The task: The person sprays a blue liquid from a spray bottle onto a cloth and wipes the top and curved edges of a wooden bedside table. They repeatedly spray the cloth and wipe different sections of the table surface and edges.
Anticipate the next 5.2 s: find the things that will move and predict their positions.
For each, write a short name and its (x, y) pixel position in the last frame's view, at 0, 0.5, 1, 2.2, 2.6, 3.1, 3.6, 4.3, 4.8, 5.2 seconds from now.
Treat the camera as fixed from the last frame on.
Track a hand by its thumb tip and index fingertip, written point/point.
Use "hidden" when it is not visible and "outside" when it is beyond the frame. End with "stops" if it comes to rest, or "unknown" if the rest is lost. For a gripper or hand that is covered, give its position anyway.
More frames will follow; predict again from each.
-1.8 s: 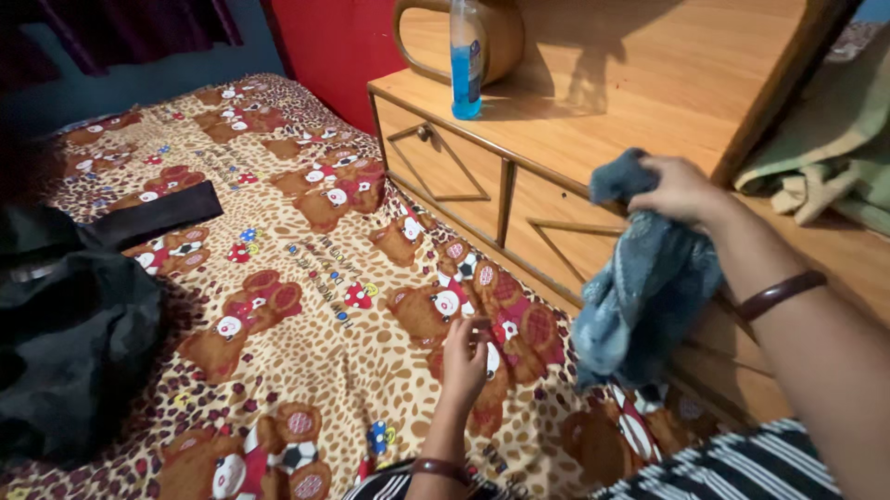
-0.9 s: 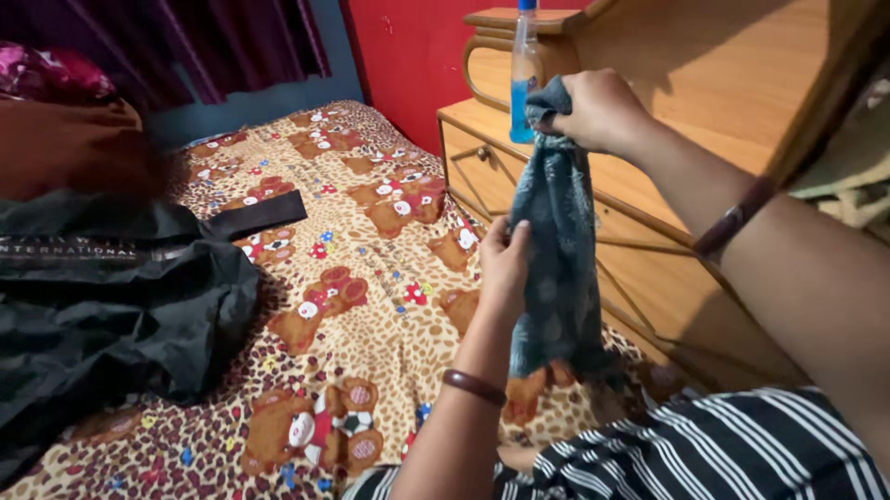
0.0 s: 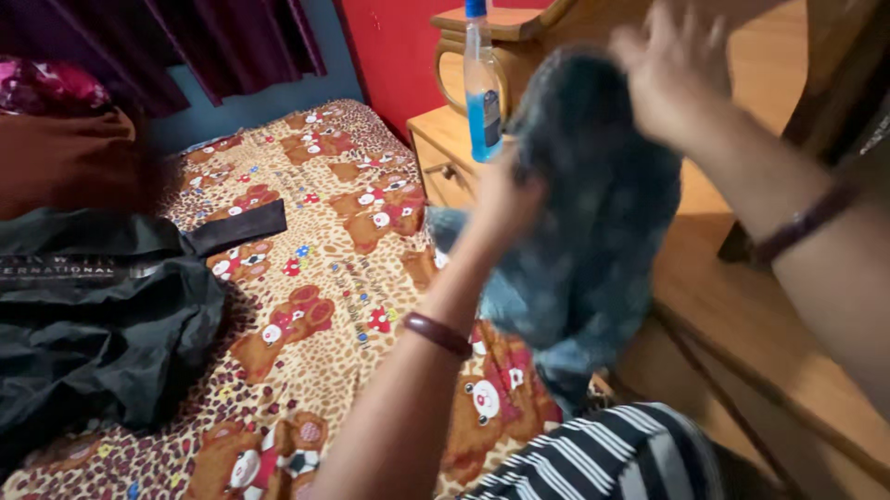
blue patterned cloth: (584, 222) (591, 323) (564, 265) (569, 276) (608, 343) (531, 294) (525, 178) (564, 210) (558, 217) (565, 199)
left hand: (534, 171)/(539, 148) (627, 250)/(617, 232) (567, 175)/(559, 173) (655, 258)/(658, 239) (635, 305)/(644, 290) (455, 241)/(451, 254) (579, 118)/(594, 123) (691, 121)/(671, 116) (735, 145)/(720, 127) (702, 158)/(687, 141)
right hand: (637, 67)/(636, 51) (568, 203)/(588, 199) (532, 164)/(527, 156) (640, 203)/(657, 209) (634, 236)/(640, 247) (537, 169)/(547, 191) (667, 53)/(678, 71) (796, 154)/(786, 159) (625, 148)/(615, 120) (603, 179)/(586, 153)

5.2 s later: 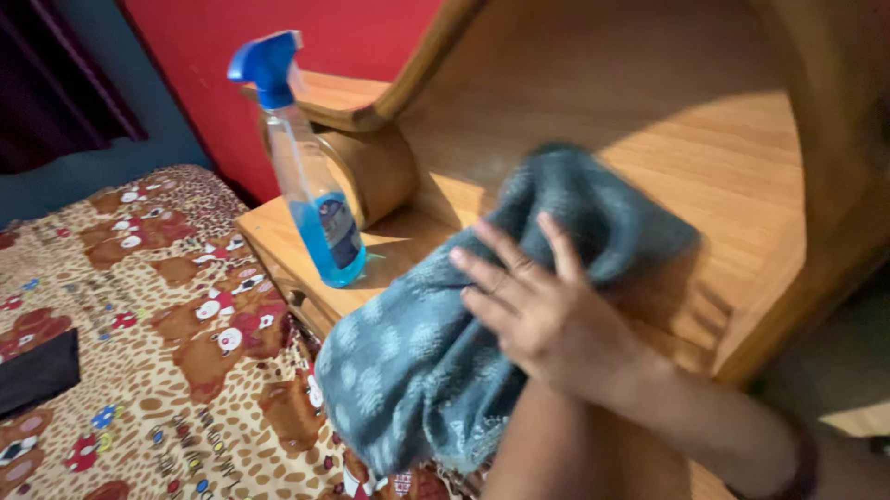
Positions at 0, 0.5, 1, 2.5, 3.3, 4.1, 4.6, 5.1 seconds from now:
blue patterned cloth: (459, 319) (462, 337) (449, 310) (529, 324) (417, 321) (459, 364) (483, 419) (391, 475)
left hand: (608, 260)/(586, 235) (627, 259)/(606, 232) (649, 258)/(631, 228) (628, 233)/(567, 231) (589, 208)/(582, 186) (606, 289)/(598, 263) (607, 402)/(620, 367) (333, 400)/(363, 373)
right hand: (502, 327)/(472, 295) (495, 308)/(466, 272) (461, 316)/(438, 298) (541, 285)/(553, 259) (524, 306)/(530, 288) (507, 276)/(509, 266) (587, 352)/(582, 353) (538, 376)/(521, 323)

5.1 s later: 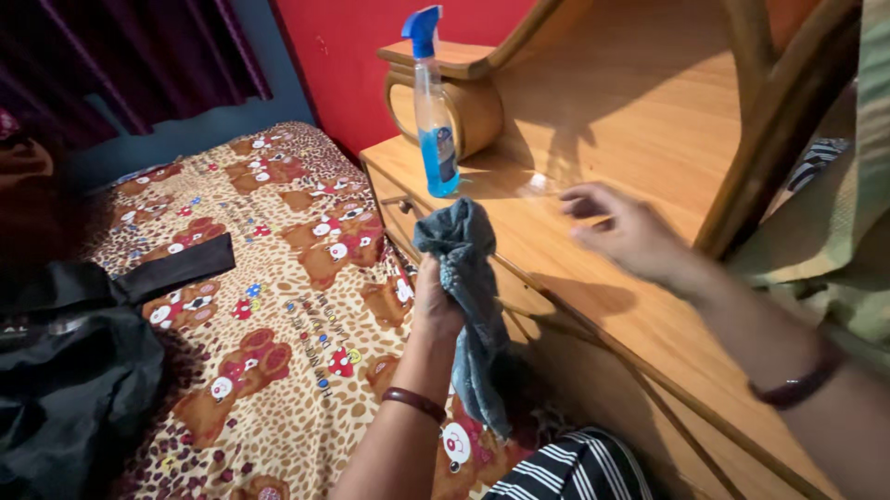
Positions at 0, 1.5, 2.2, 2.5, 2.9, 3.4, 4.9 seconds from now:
blue patterned cloth: (470, 299) (493, 298) (578, 318) (541, 279) (523, 257) (551, 285) (585, 323)
left hand: (438, 244)/(458, 232) (459, 290)/(465, 274) (480, 240)/(477, 219) (479, 247)/(478, 225) (469, 251)/(469, 226) (476, 253)/(476, 224) (521, 274)/(527, 242)
right hand: (578, 234)/(569, 203) (581, 196)/(545, 182) (523, 247)/(542, 221) (495, 214)/(510, 196) (477, 192)/(488, 168) (559, 218)/(594, 222) (618, 255)/(630, 262)

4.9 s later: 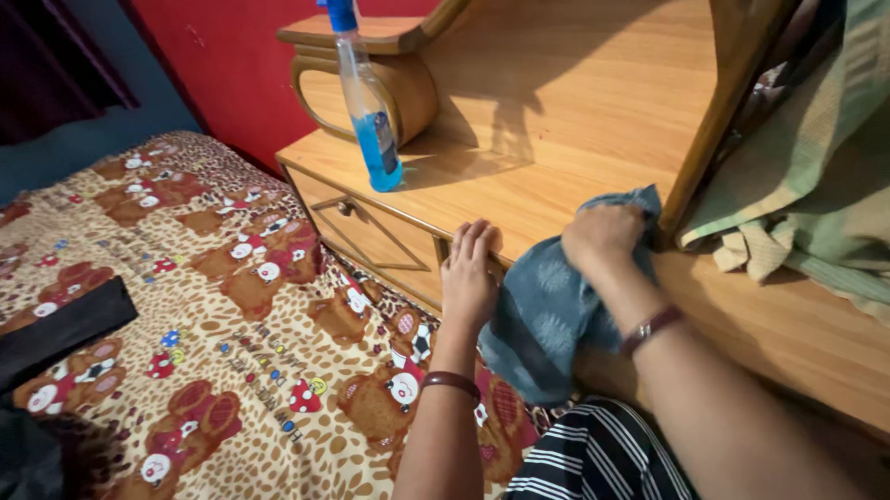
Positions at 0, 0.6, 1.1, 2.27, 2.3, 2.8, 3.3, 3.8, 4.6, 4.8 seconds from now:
blue patterned cloth: (559, 299) (547, 312) (567, 282) (527, 281) (528, 282) (490, 329) (302, 399) (336, 234) (505, 245) (486, 237)
left hand: (491, 262)/(491, 226) (488, 261)/(491, 227) (493, 259)/(495, 228) (437, 303)/(422, 252) (426, 309)/(409, 258) (282, 369)/(250, 320) (203, 460)/(166, 414) (174, 416)/(135, 366) (404, 188)/(351, 169) (403, 171)/(351, 152)
right hand: (581, 224)/(591, 228) (555, 244)/(566, 251) (586, 204)/(610, 200) (491, 226)/(488, 191) (491, 228)/(486, 193) (434, 276)/(422, 269) (228, 321)/(200, 327) (312, 170)/(292, 179) (452, 182)/(453, 158) (434, 178)/(445, 171)

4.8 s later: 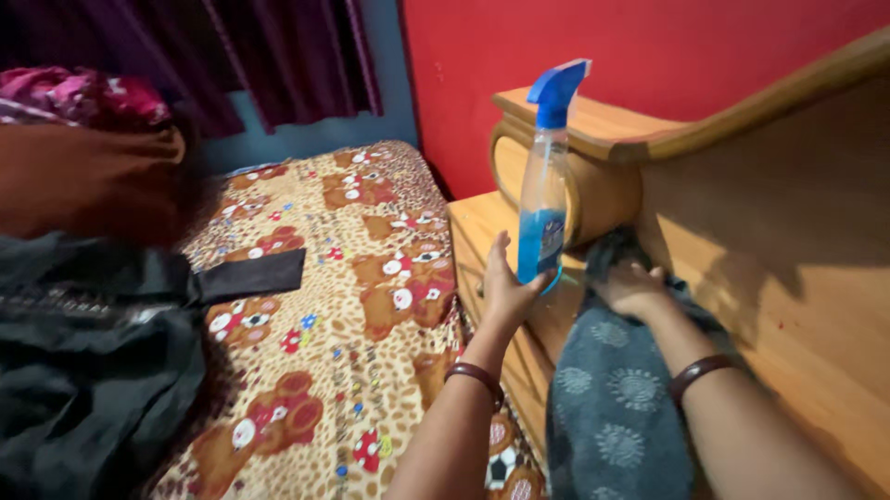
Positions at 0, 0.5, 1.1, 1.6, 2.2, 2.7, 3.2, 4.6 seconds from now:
blue patterned cloth: (623, 375) (609, 370) (568, 296) (561, 320) (422, 462) (412, 451) (389, 407) (381, 416)
spray bottle with blue nozzle: (545, 192) (513, 165) (506, 168) (483, 188) (282, 403) (185, 444) (178, 377) (208, 369)
left hand: (552, 272)/(505, 232) (539, 253)/(514, 229) (524, 254)/(502, 229) (510, 268)/(493, 248) (329, 457)/(312, 428) (236, 467)/(215, 457) (232, 406)/(210, 401) (245, 394)/(212, 398)
right hand: (587, 282)/(606, 276) (586, 303)/(579, 286) (558, 199)/(578, 173) (606, 228)/(604, 216) (374, 411)/(352, 398) (328, 442)/(308, 429) (328, 378)/(316, 368) (332, 415)/(324, 407)

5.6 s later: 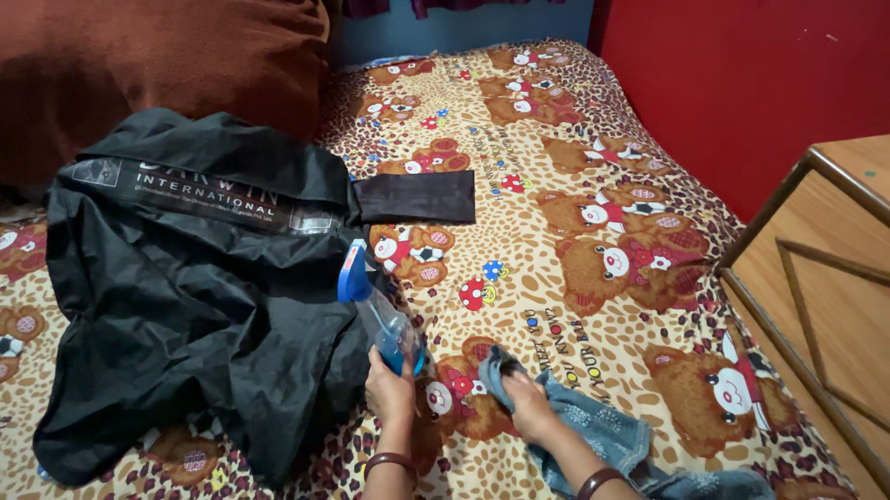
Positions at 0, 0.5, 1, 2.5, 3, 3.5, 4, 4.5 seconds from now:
blue patterned cloth: (591, 424) (617, 443) (781, 477) hidden hidden hidden hidden hidden
left hand: (407, 354)/(375, 346) (438, 376)/(412, 372) (784, 359)/(766, 318) unknown
right hand: (522, 405)/(502, 379) (538, 402)/(529, 363) (854, 365)/(866, 322) unknown

